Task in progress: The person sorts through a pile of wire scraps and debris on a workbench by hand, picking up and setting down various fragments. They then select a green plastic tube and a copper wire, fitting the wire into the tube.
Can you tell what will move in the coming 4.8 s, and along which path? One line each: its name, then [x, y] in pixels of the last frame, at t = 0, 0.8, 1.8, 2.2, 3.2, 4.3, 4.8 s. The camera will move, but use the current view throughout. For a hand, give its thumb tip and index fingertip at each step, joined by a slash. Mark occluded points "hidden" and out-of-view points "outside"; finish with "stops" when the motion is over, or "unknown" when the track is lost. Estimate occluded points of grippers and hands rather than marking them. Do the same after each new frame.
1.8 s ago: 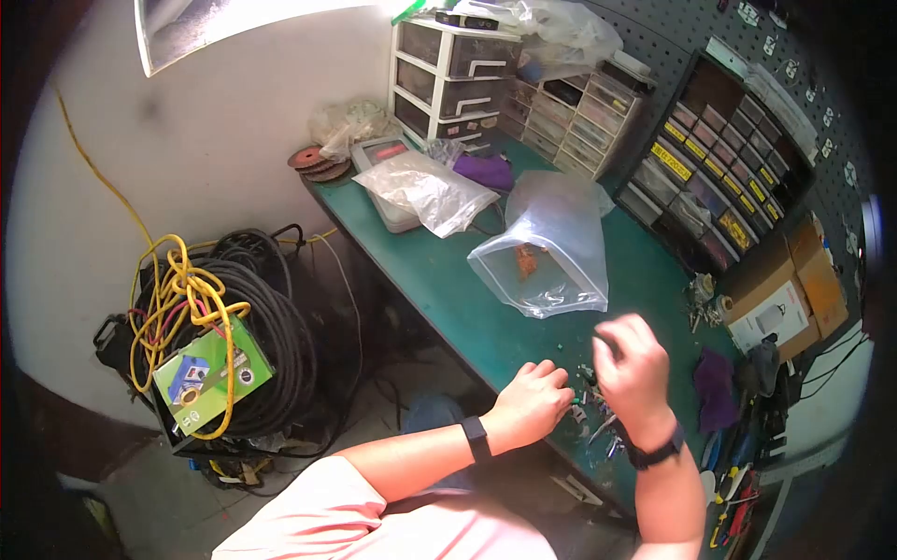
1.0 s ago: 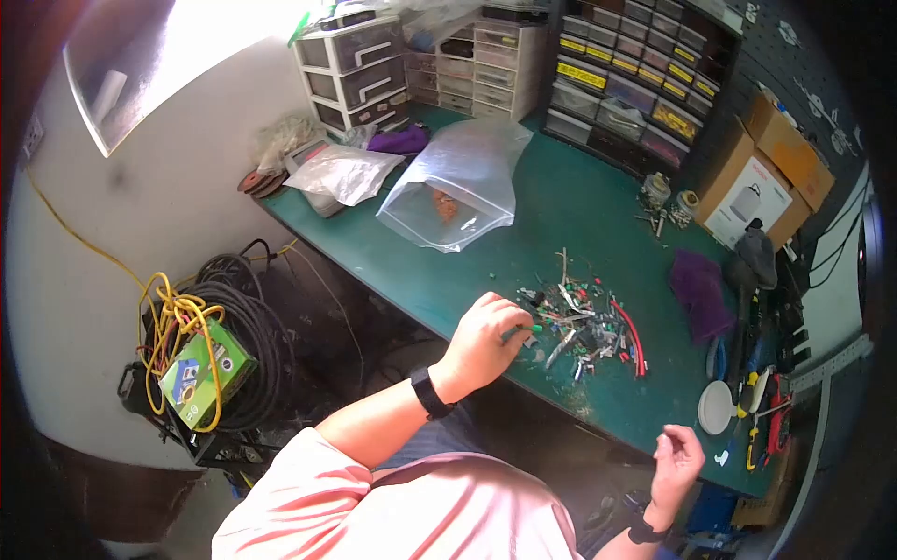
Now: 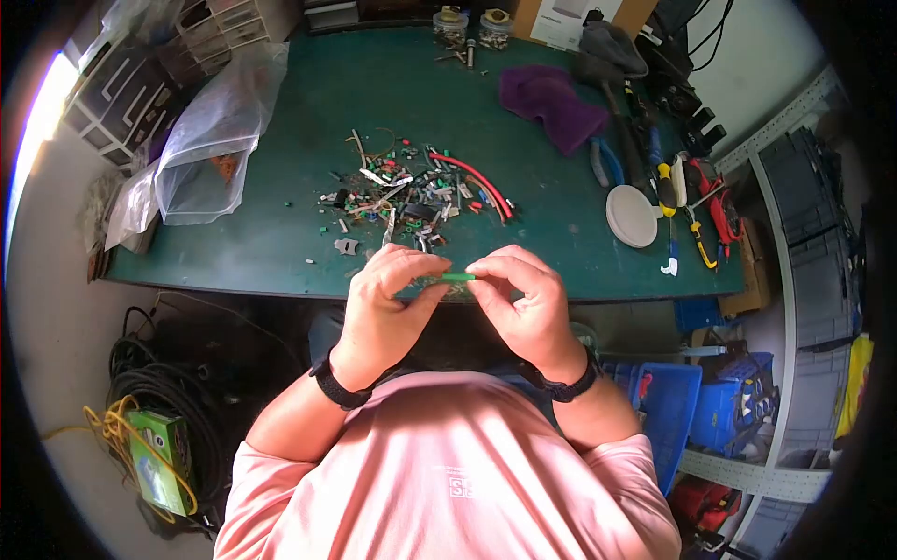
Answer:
green plastic tube: [457, 277] [453, 292] [309, 264] [338, 276] [347, 278] stops
blade with blue and white handle: [671, 248] [671, 248] [671, 248] [674, 264] [324, 269] stops
left hand: [439, 285]/[444, 268] [431, 288]/[439, 293] [302, 276]/[301, 264] [328, 284]/[326, 270] [333, 284]/[332, 273] stops
right hand: [472, 280]/[472, 270] [460, 295]/[458, 289] [668, 244]/[676, 239] [684, 249]/[687, 239] [374, 277]/[380, 273] [371, 277]/[377, 279] [384, 282]/[387, 282]

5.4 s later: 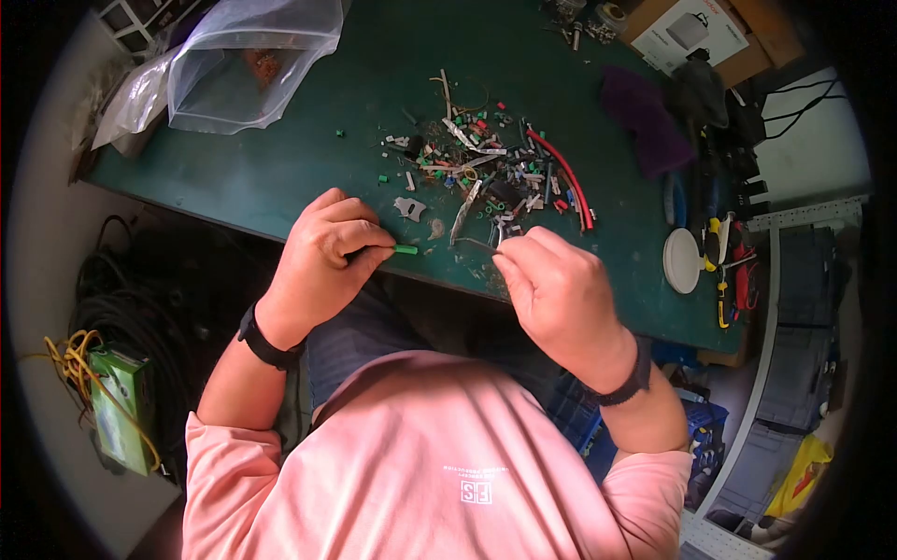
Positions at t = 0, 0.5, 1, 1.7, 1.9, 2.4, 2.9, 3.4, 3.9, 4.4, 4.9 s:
green plastic tube: [405, 249] [406, 251] [405, 253] [406, 252] [405, 252] [427, 264] [441, 281] [461, 284] [455, 279] [452, 281] [415, 252]
blade with blue and white handle: [485, 246] [453, 259] [438, 255] [443, 257] [460, 257] [496, 253] [505, 262] [501, 281] [508, 278] [505, 272] [466, 263]
left hand: [385, 253]/[386, 246] [384, 254]/[386, 243] [384, 256]/[385, 246] [385, 255]/[387, 247] [385, 255]/[389, 248] [392, 259]/[408, 246] [417, 289]/[439, 272] [437, 296]/[450, 280] [437, 290]/[446, 274] [443, 292]/[447, 272] [396, 258]/[403, 244]
right hand: [500, 260]/[513, 264] [473, 268]/[481, 276] [455, 261]/[464, 269] [474, 268]/[475, 275] [488, 268]/[489, 274] [511, 264]/[517, 265] [516, 274]/[522, 274] [472, 295]/[476, 268] [472, 283]/[478, 279] [474, 273]/[470, 288] [479, 268]/[493, 268]

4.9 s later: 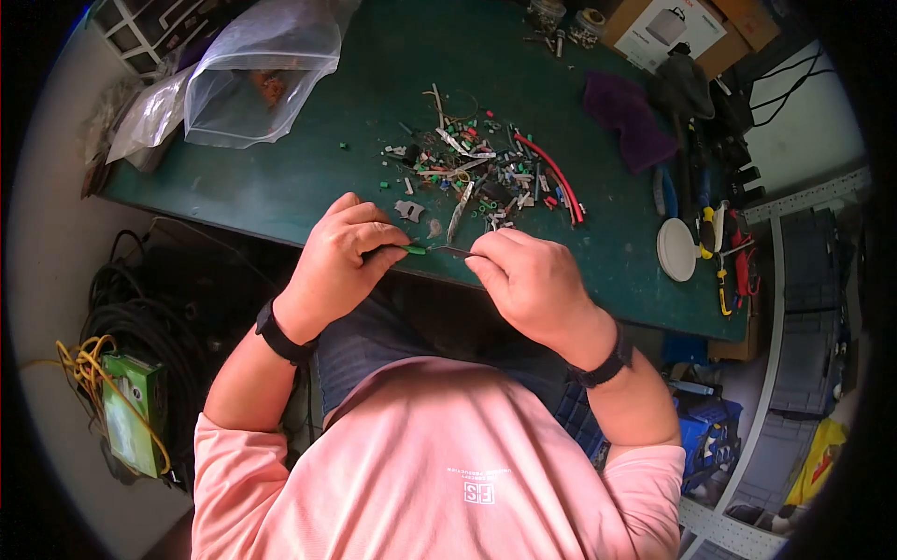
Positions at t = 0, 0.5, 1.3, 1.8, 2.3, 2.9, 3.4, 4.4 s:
green plastic tube: [415, 249] [413, 250] [413, 251] [414, 251] [412, 249] [398, 231] [470, 210] [480, 219]
blade with blue and white handle: [460, 252] [439, 249] [438, 250] [436, 253] [447, 253] [624, 202] [643, 230] [643, 230]
left hand: [397, 256]/[403, 241] [396, 252]/[401, 241] [396, 256]/[401, 241] [398, 255]/[401, 242] [396, 254]/[399, 243] [384, 241]/[387, 227] [464, 224]/[457, 210] [476, 228]/[470, 223]
right hand: [473, 259]/[486, 258] [451, 257]/[462, 257] [448, 257]/[459, 258] [464, 264]/[466, 265] [475, 266]/[476, 268] [631, 205]/[629, 204] [496, 221]/[494, 211] [495, 228]/[485, 222]

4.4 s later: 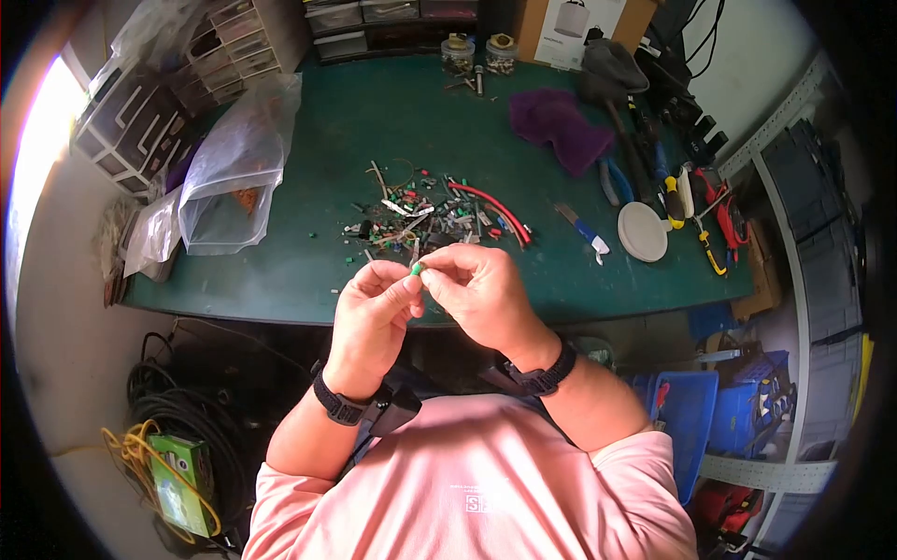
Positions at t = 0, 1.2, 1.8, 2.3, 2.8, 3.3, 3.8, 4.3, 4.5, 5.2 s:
green plastic tube: [416, 269] [422, 291] [426, 284] [414, 283] [376, 271] [396, 268] [415, 264] [459, 263] [442, 270] [442, 270]
short copper wire: hidden [425, 291] [420, 274] [422, 266] [422, 273] [441, 269] [504, 287] [547, 309] [536, 307] [538, 281]
left hand: [412, 278]/[408, 275] [413, 292]/[412, 300] [413, 288]/[417, 286] [390, 282]/[395, 282] [356, 277]/[357, 267] [352, 263]/[354, 261] [403, 270]/[407, 260] [466, 269]/[466, 255] [464, 272]/[462, 258] [486, 316]/[485, 301]
right hand: [425, 274]/[417, 271] [431, 288]/[429, 286] [425, 276]/[424, 281] [429, 267]/[422, 271] [429, 277]/[425, 273] [445, 278]/[444, 274] [508, 291]/[506, 287] [553, 312]/[552, 309] [544, 310]/[543, 307] [544, 285]/[543, 280]

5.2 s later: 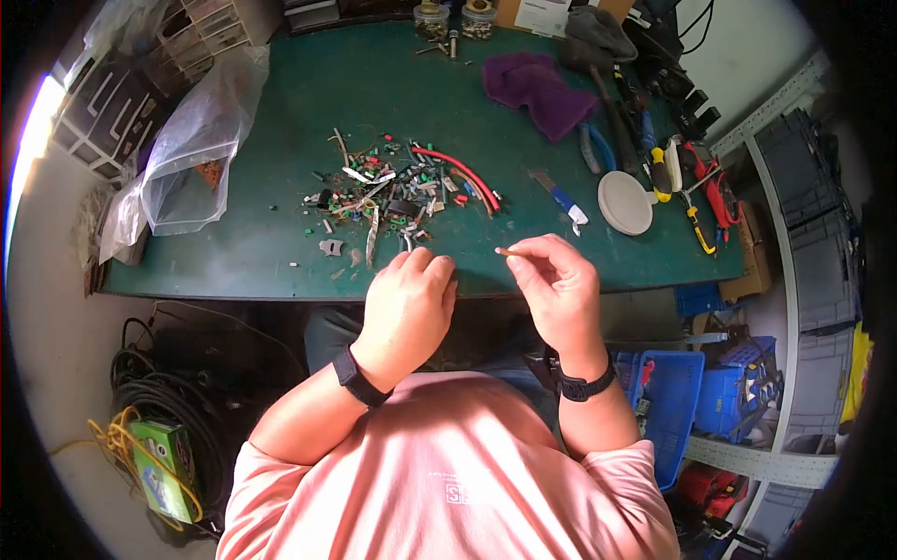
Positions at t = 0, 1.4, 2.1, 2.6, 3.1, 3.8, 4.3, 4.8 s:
short copper wire: [505, 252] [387, 278] [281, 243] [290, 246] [291, 246] [294, 246] stops
black round component: [404, 209] [404, 209] [403, 198] [421, 196] [449, 151] [429, 170] [458, 110] [466, 83]
left hand: [450, 289]/[449, 273] [382, 272]/[381, 288] [266, 242]/[273, 251] [279, 247]/[279, 260] [281, 247]/[281, 260] [283, 248]/[283, 260] [289, 247]/[285, 259] [292, 244]/[287, 255]
right hand: [512, 257]/[510, 251] [392, 285]/[390, 275] [404, 208]/[408, 195] [412, 203]/[407, 187] [459, 140]/[435, 135] [431, 160]/[407, 153] [452, 113]/[442, 108] [420, 142]/[422, 133]

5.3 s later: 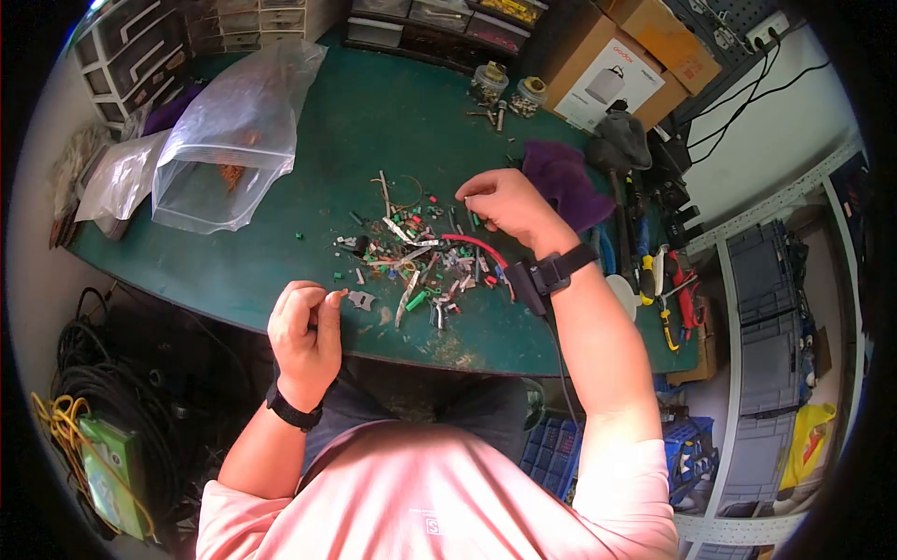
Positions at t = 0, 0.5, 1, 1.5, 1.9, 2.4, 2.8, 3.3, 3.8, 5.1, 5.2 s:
short copper wire: [342, 293] [341, 292] [354, 285] [365, 297] [392, 312] [421, 328] [437, 337] [430, 334] [436, 328] [438, 339] [438, 338]
short gray wire scrap: hidden [461, 236] [441, 266] [463, 286] [469, 278] hidden hidden hidden hidden hidden hidden
left hand: [332, 292]/[326, 300] [333, 290]/[326, 300] [337, 287]/[333, 290] [357, 296]/[354, 299] [373, 301]/[379, 308] [397, 314]/[409, 323] [417, 337]/[430, 336] [430, 345]/[425, 340] [431, 337]/[431, 327] [436, 346]/[437, 343] [433, 345]/[436, 344]
right hand: [467, 204]/[459, 200] [468, 217]/[465, 217] [464, 245]/[460, 245] [476, 266]/[469, 260] [472, 291]/[473, 272] [434, 338]/[434, 326] [445, 340]/[447, 334] [436, 351]/[441, 341] [443, 336]/[442, 322] [445, 339]/[444, 345] [444, 338]/[444, 343]

